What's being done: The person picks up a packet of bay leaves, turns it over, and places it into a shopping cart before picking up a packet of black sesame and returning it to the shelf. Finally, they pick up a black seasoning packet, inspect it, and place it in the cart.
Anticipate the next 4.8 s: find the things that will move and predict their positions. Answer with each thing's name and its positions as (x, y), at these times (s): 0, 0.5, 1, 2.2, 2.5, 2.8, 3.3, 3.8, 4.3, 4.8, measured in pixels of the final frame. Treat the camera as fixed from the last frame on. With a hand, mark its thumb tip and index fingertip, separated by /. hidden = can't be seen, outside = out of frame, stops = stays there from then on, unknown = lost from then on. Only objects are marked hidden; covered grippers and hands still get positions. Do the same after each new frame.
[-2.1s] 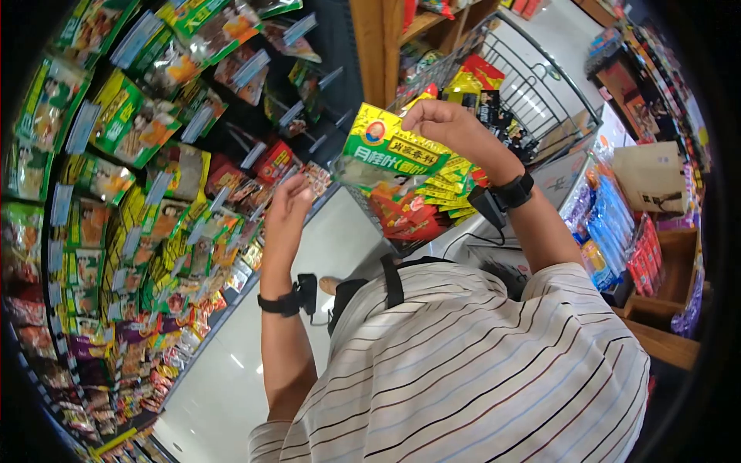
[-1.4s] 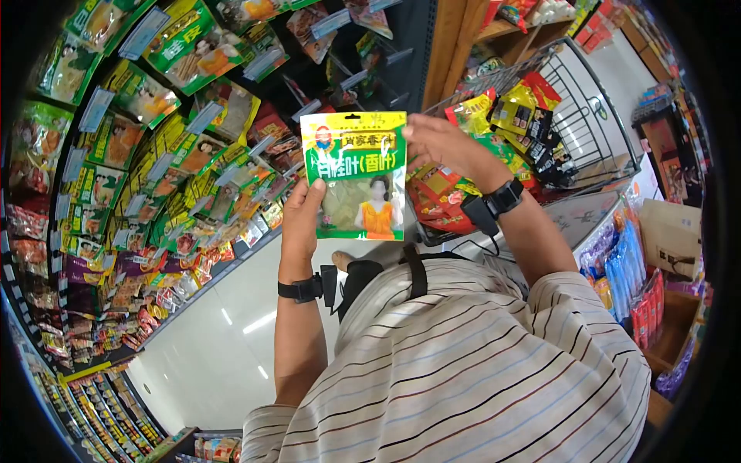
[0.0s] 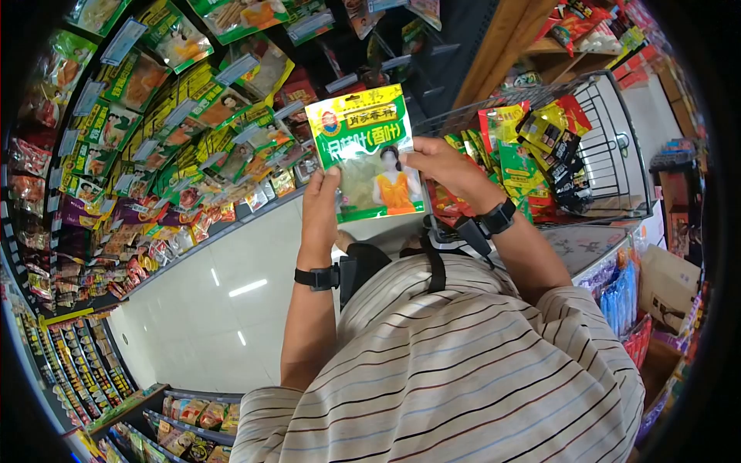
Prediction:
green and yellow bay leaf packet: (365, 154) (363, 150) (300, 178) (269, 173) (248, 169) (247, 164) (238, 133) (232, 128) (240, 123) (256, 126)
left hand: (334, 170)/(342, 165) (337, 169)/(340, 164) (303, 182)/(336, 161) (280, 196)/(283, 195) (265, 196)/(269, 193) (262, 188)/(268, 185) (246, 159)/(251, 156) (242, 154)/(248, 151) (245, 145)/(250, 145) (244, 167)/(243, 159)
right hand: (403, 158)/(393, 159) (401, 158)/(390, 156) (350, 220)/(327, 195) (323, 180)/(322, 186) (308, 173)/(308, 177) (303, 177)/(306, 179) (287, 159)/(292, 160) (282, 152)/(285, 154) (291, 158)/(294, 154) (313, 169)/(314, 168)

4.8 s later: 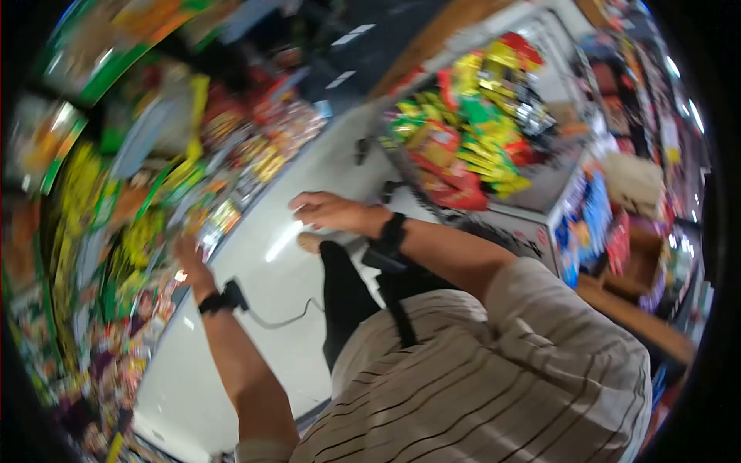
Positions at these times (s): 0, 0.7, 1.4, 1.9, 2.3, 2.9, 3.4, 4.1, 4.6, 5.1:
green and yellow black sesame packet: hidden (522, 128) (494, 115) (497, 115) (489, 119) (545, 156) (581, 246) (536, 277) (558, 287) (558, 274)
left hand: (192, 241)/(184, 229) (286, 262)/(284, 254) (346, 261)/(338, 252) (355, 257)/(345, 251) (364, 255)/(357, 247) (460, 201)/(437, 182) (531, 234)/(512, 201) (450, 286)/(445, 264) (507, 306)/(473, 270) (508, 295)/(478, 262)
right hand: (298, 217)/(292, 211) (487, 150)/(476, 149) (486, 137)/(491, 126) (483, 138)/(490, 131) (504, 128)/(504, 126) (571, 142)/(567, 140) (587, 192)/(578, 194) (537, 223)/(499, 214) (546, 233)/(517, 224) (532, 254)/(503, 240)

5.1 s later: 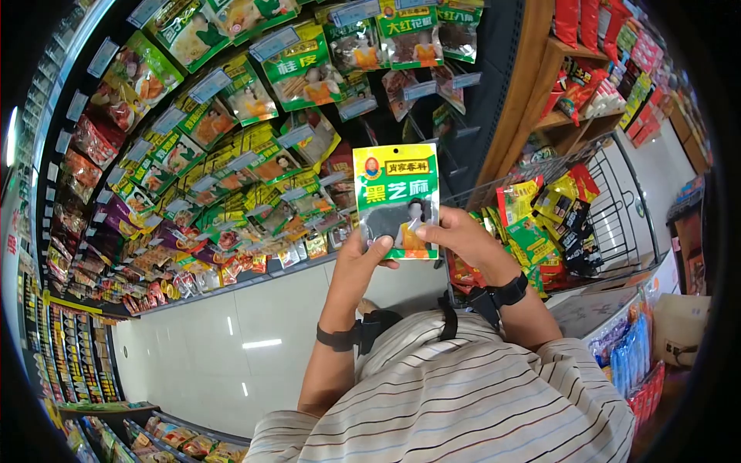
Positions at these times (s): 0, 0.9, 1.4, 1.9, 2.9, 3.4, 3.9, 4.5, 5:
green and yellow black sesame packet: (397, 201) (404, 195) (403, 185) (403, 207) (399, 214) (403, 223) (412, 229) (423, 229) (428, 214)
left hand: (390, 237)/(387, 224) (397, 238)/(398, 237) (395, 231)/(399, 235) (396, 232)/(402, 232) (393, 234)/(396, 225) (396, 238)/(398, 227) (404, 244)/(408, 236) (407, 235)/(413, 234) (306, 169)/(305, 169)
right hand: (420, 228)/(410, 223) (425, 228)/(414, 230) (429, 227)/(420, 233) (427, 245)/(422, 250) (424, 248)/(419, 253) (423, 242)/(413, 241) (430, 243)/(420, 243) (437, 237)/(431, 239) (440, 224)/(435, 224)

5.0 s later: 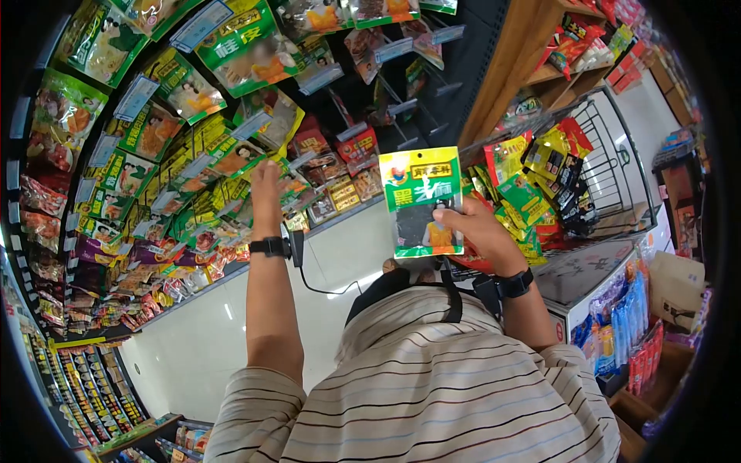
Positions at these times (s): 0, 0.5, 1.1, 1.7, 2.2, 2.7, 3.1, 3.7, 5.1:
green and yellow black sesame packet: (423, 203) (408, 184) (393, 186) (384, 192) (394, 193) (392, 195) (379, 197) (365, 188) (467, 202)
yellow-edged clear spice packet: (270, 119) (270, 119) (285, 123) (284, 121) (280, 119) (282, 116) (279, 116) (270, 115) (270, 115)
left hand: (270, 161)/(269, 159) (260, 137)/(261, 137) (258, 136)/(263, 136) (270, 147)/(272, 141) (264, 141)/(265, 136) (265, 135)/(260, 134) (274, 140)/(273, 141) (268, 154)/(275, 153) (455, 198)/(456, 196)
right hand: (438, 214)/(431, 213) (421, 193)/(418, 193) (406, 197)/(402, 195) (396, 200)/(395, 204) (405, 204)/(405, 206) (402, 204)/(404, 208) (389, 207)/(391, 208) (376, 194)/(379, 203) (479, 206)/(470, 207)

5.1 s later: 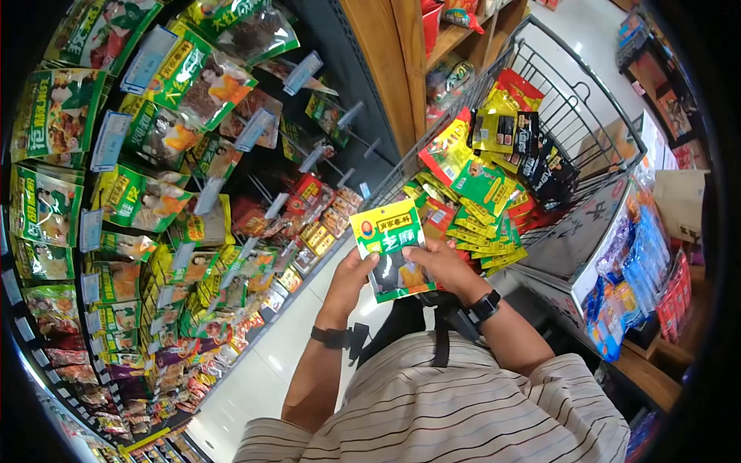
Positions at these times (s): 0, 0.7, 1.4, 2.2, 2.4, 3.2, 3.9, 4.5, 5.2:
green and yellow black sesame packet: (394, 250) (430, 236) (432, 220) (400, 194) (398, 177) (357, 156) (339, 146) (342, 146) (350, 146)
left hand: (377, 254)/(382, 246) (421, 250)/(421, 242) (374, 233)/(380, 235) (336, 189)/(340, 190) (356, 187)/(362, 188) (340, 164)/(342, 165) (328, 155)/(330, 158) (335, 155)/(334, 152) (340, 151)/(342, 151)
right hand: (407, 251)/(401, 251) (442, 240)/(435, 241) (446, 227)/(441, 228) (418, 209)/(411, 207) (414, 192)/(407, 191) (400, 168)/(395, 167) (389, 145)/(386, 142) (389, 151)/(389, 147) (388, 152)/(390, 149)

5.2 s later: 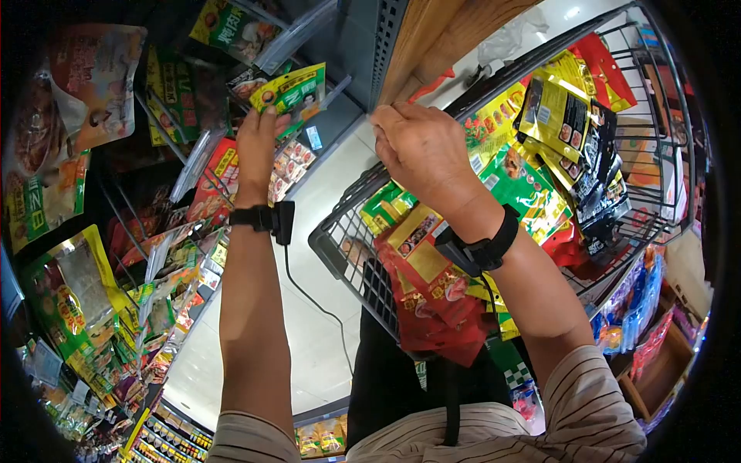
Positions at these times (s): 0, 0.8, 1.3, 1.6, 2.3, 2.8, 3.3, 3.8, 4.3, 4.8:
green and yellow black sesame packet: (292, 98) (296, 103) (310, 102) (321, 107) (325, 106) (317, 93) (308, 76) (289, 92) stops
left hand: (271, 107)/(276, 102) (276, 112)/(280, 113) (297, 101)/(293, 106) (303, 97)/(299, 110) (307, 93)/(302, 95) (307, 92)/(306, 92) (302, 94)/(294, 90) (327, 198)/(328, 177) (349, 171)/(350, 171) (354, 150)/(352, 151)
right hand: (385, 134)/(391, 129) (389, 138)/(389, 133) (384, 134)/(390, 133) (378, 136)/(387, 134) (377, 133)/(384, 130) (377, 135)/(383, 128) (377, 131)/(384, 129) (381, 137)/(388, 133) (389, 104)/(397, 104) (392, 87)/(401, 87)

